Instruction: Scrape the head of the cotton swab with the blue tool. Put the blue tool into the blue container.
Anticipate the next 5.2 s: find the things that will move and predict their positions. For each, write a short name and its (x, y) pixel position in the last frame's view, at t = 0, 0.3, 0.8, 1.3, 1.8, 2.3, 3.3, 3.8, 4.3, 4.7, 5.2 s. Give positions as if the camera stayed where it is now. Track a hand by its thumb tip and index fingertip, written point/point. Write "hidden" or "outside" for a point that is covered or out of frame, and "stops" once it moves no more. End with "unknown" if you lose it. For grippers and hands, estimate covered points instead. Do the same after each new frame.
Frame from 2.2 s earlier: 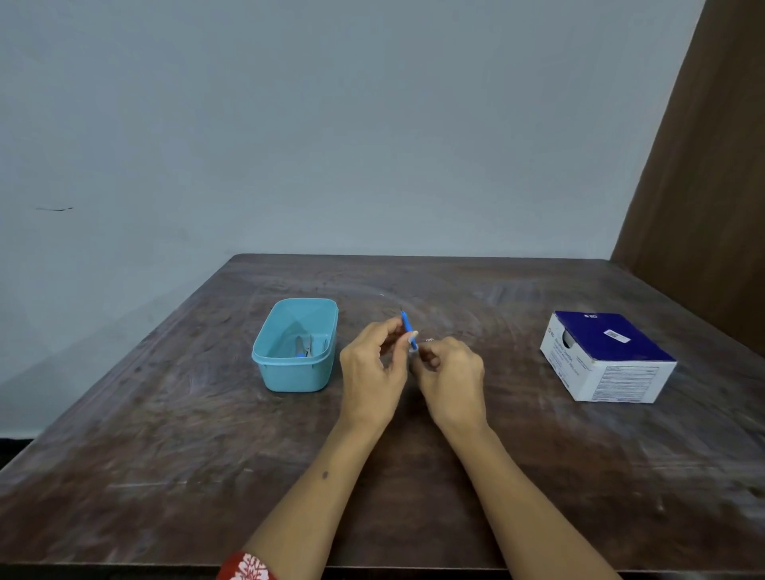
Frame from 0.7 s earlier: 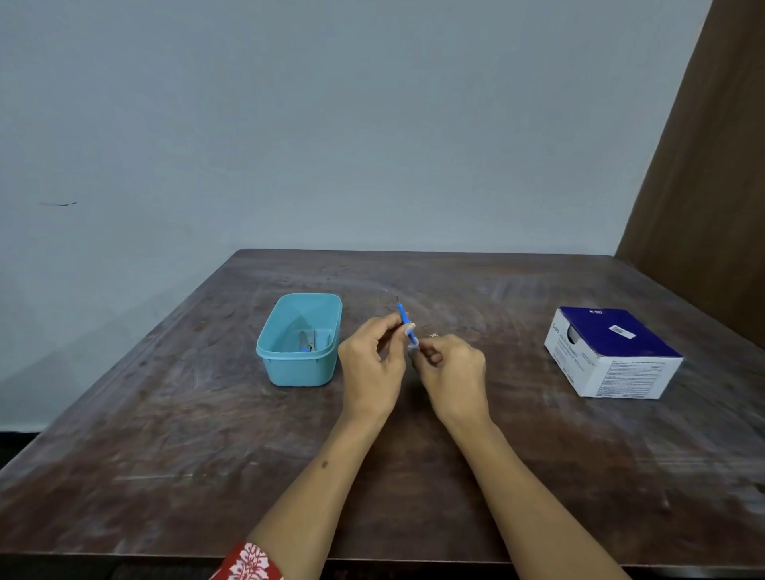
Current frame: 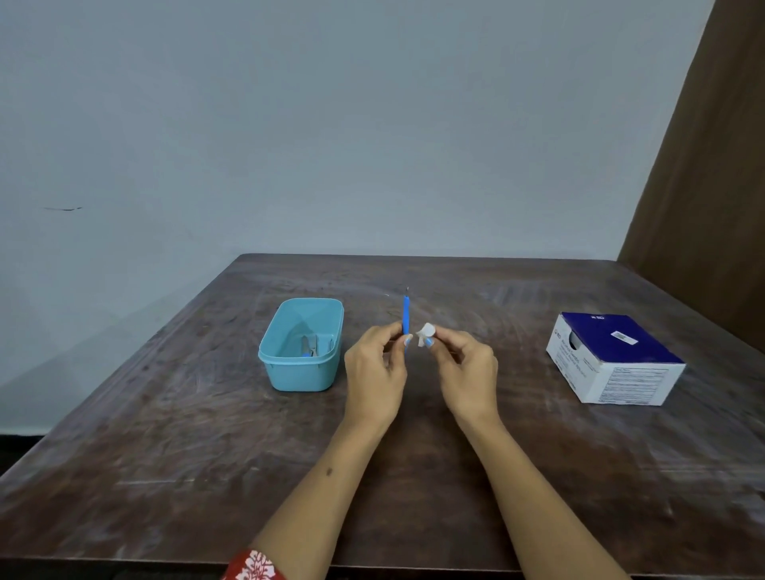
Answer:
blue manicure tool: (406, 323) (418, 328) (433, 347) (431, 346) (426, 346) (427, 345) (436, 346) (415, 330) (314, 280) (304, 312) (293, 347)
small white cotton swab pad: (428, 330) (426, 326) (449, 320) (449, 322) (444, 325) (450, 322) (480, 322) (421, 344) (428, 340) (457, 335) (462, 328)
left hand: (402, 337)/(405, 323) (409, 345)/(417, 327) (428, 357)/(435, 342) (421, 355)/(431, 343) (410, 355)/(422, 337) (410, 354)/(421, 336) (420, 354)/(427, 340) (406, 345)/(414, 330) (314, 290)/(314, 282) (297, 341)/(291, 335) (396, 342)/(409, 334)
right hand: (430, 340)/(426, 323) (426, 335)/(424, 319) (444, 323)/(442, 319) (447, 323)/(447, 321) (438, 328)/(440, 327) (445, 322)/(444, 324) (467, 319)/(460, 334) (432, 352)/(417, 347) (435, 348)/(433, 361) (453, 336)/(451, 332) (453, 335)/(462, 336)

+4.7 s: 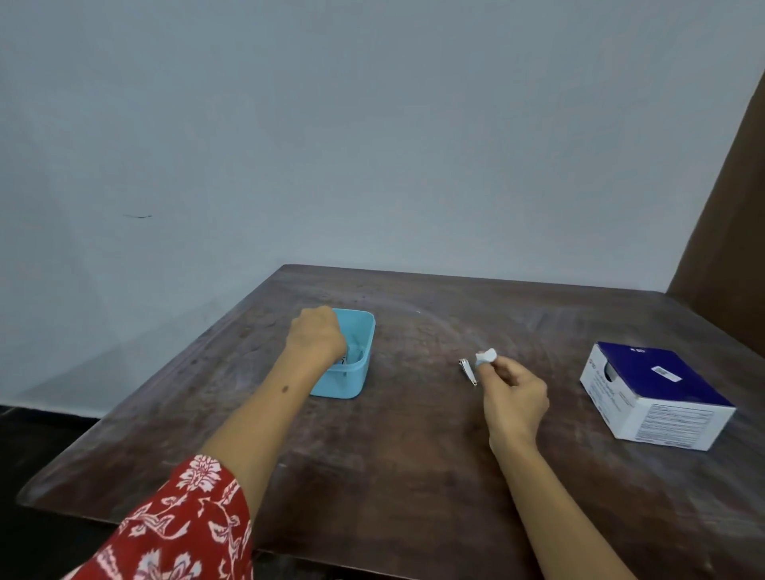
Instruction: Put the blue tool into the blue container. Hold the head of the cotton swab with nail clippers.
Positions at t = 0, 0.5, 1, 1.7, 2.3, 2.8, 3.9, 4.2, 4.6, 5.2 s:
blue manicure tool: (338, 321) (325, 355) stops
small white cotton swab pad: (485, 356) (491, 350) (498, 354) (480, 350) (459, 352) (450, 350) stops
silver nail clippers: (469, 372) (469, 372) (470, 367) (452, 350) (445, 352) (449, 352) stops
left hand: (329, 349)/(324, 343) (423, 358)/(437, 351) (474, 366)/(462, 372) (449, 364)/(453, 347) (438, 364)/(439, 339) (441, 367)/(446, 339) (448, 367)/(454, 361) (445, 368)/(453, 361) stops
right hand: (481, 357)/(479, 353) (481, 357)/(490, 358) (490, 356)/(493, 346) (478, 350)/(474, 343) (459, 353)/(464, 338) (445, 352)/(449, 349) (450, 348)/(452, 350) (447, 348)/(449, 351) stops

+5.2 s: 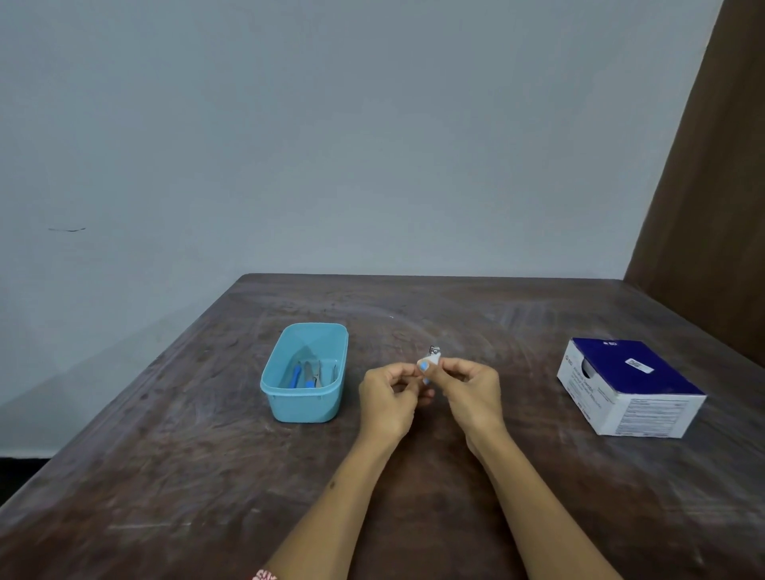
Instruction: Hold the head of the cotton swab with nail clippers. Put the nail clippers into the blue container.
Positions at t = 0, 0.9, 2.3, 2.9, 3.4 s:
silver nail clippers: (432, 360) (424, 365) (424, 362) (344, 321) (318, 378)
left hand: (421, 378)/(430, 371) (419, 357)/(414, 342) (418, 357)/(416, 342) (336, 307)/(342, 306) (307, 345)/(303, 344)
right hand: (422, 360)/(423, 362) (422, 372)/(424, 373) (424, 366)/(421, 360) (431, 366)/(438, 365) (435, 369)/(432, 363)

